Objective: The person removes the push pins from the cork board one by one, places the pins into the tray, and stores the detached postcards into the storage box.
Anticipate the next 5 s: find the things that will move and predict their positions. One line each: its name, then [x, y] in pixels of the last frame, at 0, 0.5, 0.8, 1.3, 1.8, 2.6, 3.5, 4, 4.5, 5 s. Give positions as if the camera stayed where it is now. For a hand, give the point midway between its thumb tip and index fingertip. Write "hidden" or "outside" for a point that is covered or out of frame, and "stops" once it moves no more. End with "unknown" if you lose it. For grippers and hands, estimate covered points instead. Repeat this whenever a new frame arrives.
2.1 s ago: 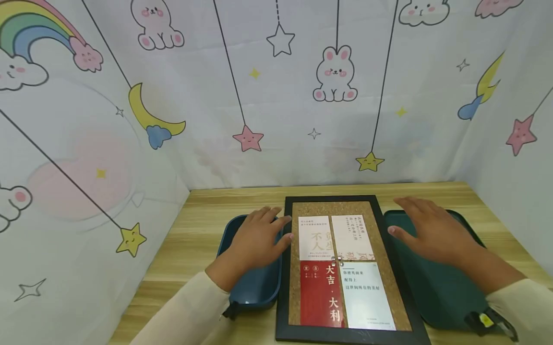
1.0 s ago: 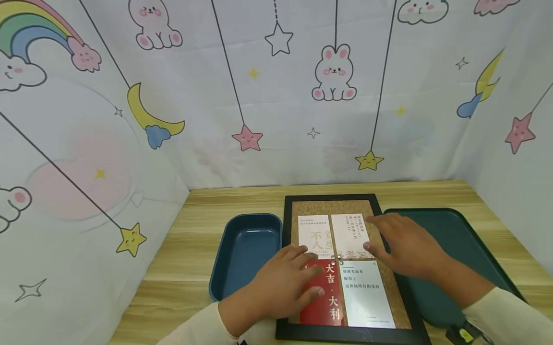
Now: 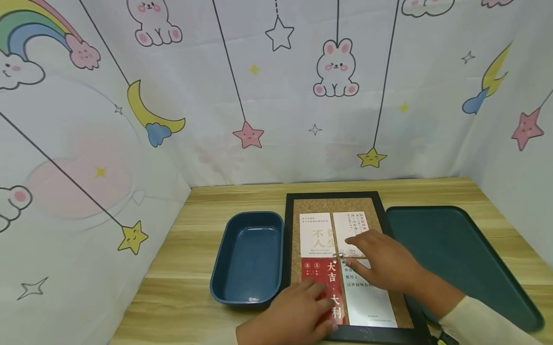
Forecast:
right hand: [341, 251] [335, 258] [333, 260] [330, 262] [329, 264] [329, 262] stops

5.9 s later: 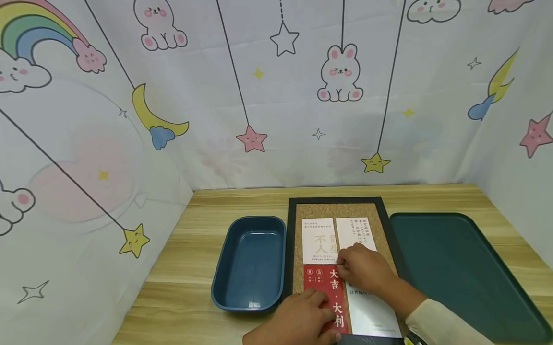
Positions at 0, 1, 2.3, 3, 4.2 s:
small silver push pin: [338, 265] [351, 264] [366, 262] [373, 261] [382, 259]
right hand: [334, 266] [346, 261] [360, 261] [367, 261] [376, 263]

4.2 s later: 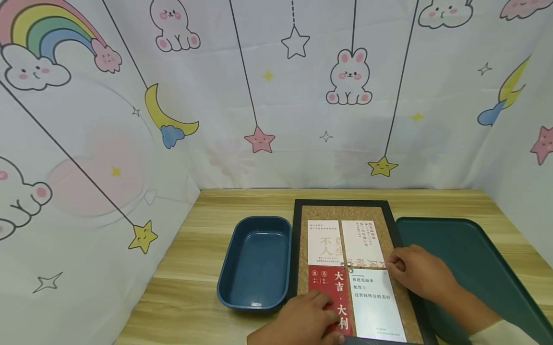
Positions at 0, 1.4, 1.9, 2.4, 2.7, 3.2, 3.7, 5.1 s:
small silver push pin: [388, 263] [401, 265] [406, 266] [410, 266] [412, 266] [416, 267] [419, 267] hidden
right hand: [382, 266] [394, 267] [398, 268] [402, 269] [405, 270] [410, 270] [411, 269] [391, 273]

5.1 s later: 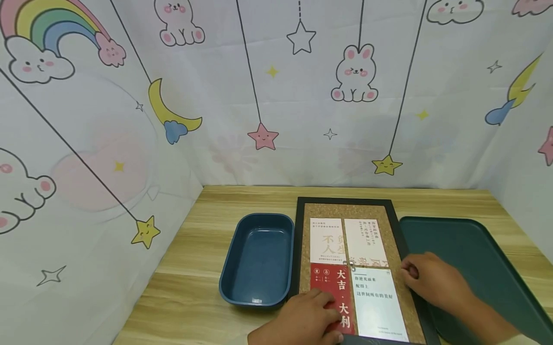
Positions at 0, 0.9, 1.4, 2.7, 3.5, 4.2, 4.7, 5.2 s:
right hand: [393, 272] [371, 269] [366, 268] [347, 267] [341, 269] [340, 268] [341, 271] [342, 283]

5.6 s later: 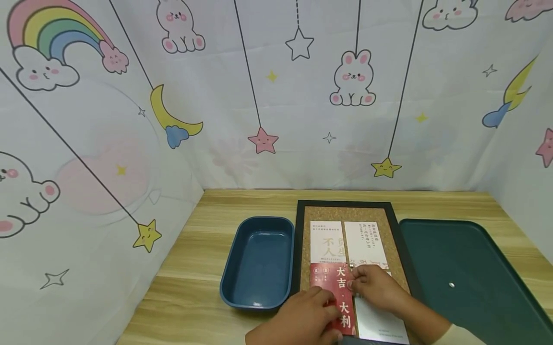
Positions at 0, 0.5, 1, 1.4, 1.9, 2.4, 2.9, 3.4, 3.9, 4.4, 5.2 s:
red postcard with white Chinese characters: [334, 290] [334, 287] [334, 282] [334, 281] [337, 279] [339, 278] [340, 279] [337, 278] [332, 275] [327, 272] [317, 269]
left hand: [336, 324] [332, 307] [316, 287] [296, 268] [265, 252] [237, 248] [224, 255] stops
right hand: [341, 281] [344, 275] [346, 269] [347, 267] [350, 266] [353, 267] [354, 268] [350, 265] [345, 260] [340, 259] [331, 256]

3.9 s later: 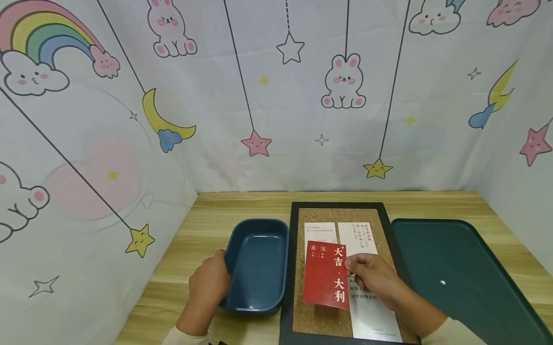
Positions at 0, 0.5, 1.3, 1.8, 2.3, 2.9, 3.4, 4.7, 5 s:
red postcard with white Chinese characters: [326, 275] [321, 272] [312, 269] [307, 269] [302, 270] [297, 270] [295, 271] [284, 270] [281, 271]
right hand: [339, 261] [333, 259] [325, 256] [320, 257] [316, 257] [311, 257] [310, 258] [299, 259] [296, 259]

